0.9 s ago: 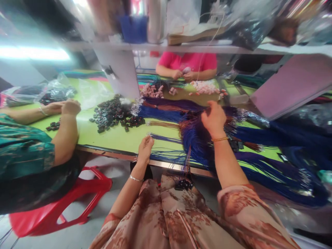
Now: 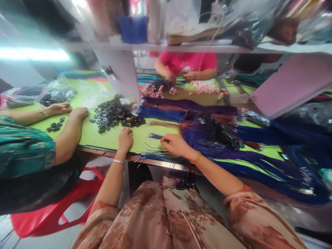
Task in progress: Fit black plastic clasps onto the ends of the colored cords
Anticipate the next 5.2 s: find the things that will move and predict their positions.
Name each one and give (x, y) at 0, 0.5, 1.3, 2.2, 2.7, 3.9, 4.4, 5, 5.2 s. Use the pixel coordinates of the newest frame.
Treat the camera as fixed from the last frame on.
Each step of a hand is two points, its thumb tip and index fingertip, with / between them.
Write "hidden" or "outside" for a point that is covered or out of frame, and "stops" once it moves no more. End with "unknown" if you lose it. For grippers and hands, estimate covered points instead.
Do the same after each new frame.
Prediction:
black plastic clasp: hidden (133, 135) (151, 141) stops
left hand: (131, 133)/(133, 132) (136, 138)/(134, 133) (149, 142)/(149, 138) (150, 143)/(148, 142) (150, 141)/(148, 139) (149, 141)/(149, 139) (149, 141)/(149, 139) (151, 142)/(149, 140) (152, 141)/(149, 141)
right hand: (163, 142)/(161, 144) (150, 140)/(149, 141) (155, 141)/(157, 144) (156, 140)/(156, 143) (163, 136)/(163, 137) (155, 141)/(156, 143) stops

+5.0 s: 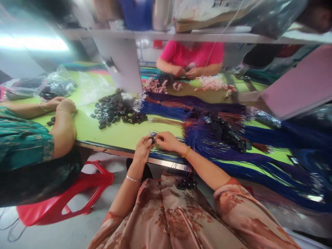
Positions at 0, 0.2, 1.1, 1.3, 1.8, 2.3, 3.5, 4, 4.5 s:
black plastic clasp: (153, 140) (153, 140) (154, 137) (154, 138) (154, 138) (154, 137) (155, 138) (217, 110) hidden
left hand: (153, 140)/(150, 138) (154, 140)/(151, 139) (154, 137)/(152, 136) (154, 137)/(151, 136) (153, 138)/(151, 136) (153, 138)/(152, 135) (155, 138)/(153, 136) (155, 137)/(153, 135) (132, 124)/(134, 119)
right hand: (156, 141)/(156, 143) (156, 140)/(157, 142) (159, 122)/(159, 123) (155, 121)/(156, 122) (154, 120)/(154, 122) (160, 136)/(160, 137) (158, 137)/(158, 138) (210, 111)/(217, 101) (214, 121)/(225, 110)

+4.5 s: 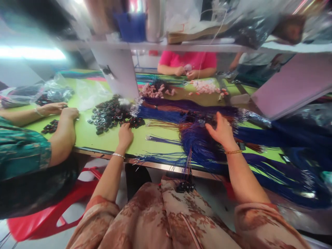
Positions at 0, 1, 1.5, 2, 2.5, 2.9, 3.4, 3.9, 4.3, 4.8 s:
black plastic clasp: hidden (128, 140) (146, 142) (149, 144) (148, 145) (148, 147) (146, 147) (150, 142) stops
left hand: (130, 128)/(132, 124) (130, 142)/(130, 138) (146, 143)/(146, 139) (147, 144)/(147, 140) (149, 146)/(146, 143) (149, 147)/(146, 145) (147, 146)/(145, 144) (151, 142)/(149, 139) stops
right hand: (209, 124)/(219, 113) (151, 146)/(151, 147) (153, 144)/(154, 145) (153, 146)/(155, 148) (152, 147)/(153, 149) (152, 146)/(152, 149) (157, 134)/(157, 136) (156, 138)/(157, 139) (157, 143)/(158, 144) (157, 144)/(157, 144)

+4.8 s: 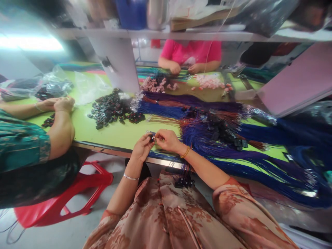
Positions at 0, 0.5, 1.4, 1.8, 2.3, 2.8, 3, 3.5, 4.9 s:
black plastic clasp: (151, 138) (152, 138) (152, 136) (152, 136) (151, 137) (152, 137) (153, 136) (164, 121) hidden
left hand: (151, 138)/(150, 135) (152, 138)/(150, 136) (151, 137)/(149, 135) (150, 136)/(149, 134) (151, 137)/(150, 134) (152, 137)/(151, 135) (153, 137)/(150, 135) (148, 133)/(150, 133) (134, 129)/(131, 126)
right hand: (157, 140)/(156, 140) (156, 140)/(155, 140) (153, 123)/(153, 124) (156, 134)/(157, 136) (155, 135)/(159, 138) (156, 137)/(156, 137) (157, 137)/(157, 138) (169, 126)/(168, 119) (152, 143)/(152, 143)

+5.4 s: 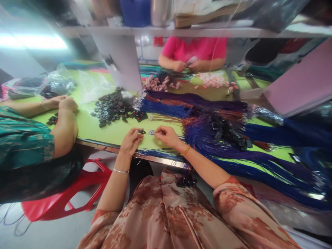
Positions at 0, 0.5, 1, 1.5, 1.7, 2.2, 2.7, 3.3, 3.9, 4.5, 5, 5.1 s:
black plastic clasp: (142, 131) (149, 136) (150, 137) (150, 137) (151, 137) (150, 138) (148, 140) (149, 140) (151, 140) (151, 138) stops
left hand: (139, 131)/(138, 131) (149, 137)/(148, 133) (150, 139)/(149, 133) (150, 140)/(149, 134) (152, 140)/(150, 134) (152, 140)/(150, 136) (149, 141)/(147, 136) (150, 142)/(148, 137) (152, 141)/(150, 137) stops
right hand: (155, 134)/(155, 135) (156, 137)/(156, 138) (157, 140)/(156, 139) (157, 140)/(156, 140) (155, 140)/(155, 141) (154, 140)/(155, 142) (167, 134)/(167, 135) (166, 134)/(166, 134) (164, 131)/(164, 132) (158, 135)/(157, 135) (158, 139)/(160, 142) (158, 139)/(161, 142)

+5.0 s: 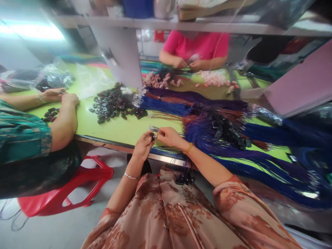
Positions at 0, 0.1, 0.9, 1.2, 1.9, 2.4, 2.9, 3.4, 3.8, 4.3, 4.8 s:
right hand: (158, 137)/(160, 139) (158, 137)/(160, 139) (159, 138)/(159, 139) (160, 127)/(160, 129) (167, 117)/(167, 116) (167, 117)/(166, 116) (157, 114)/(156, 115) (160, 133)/(160, 134) stops

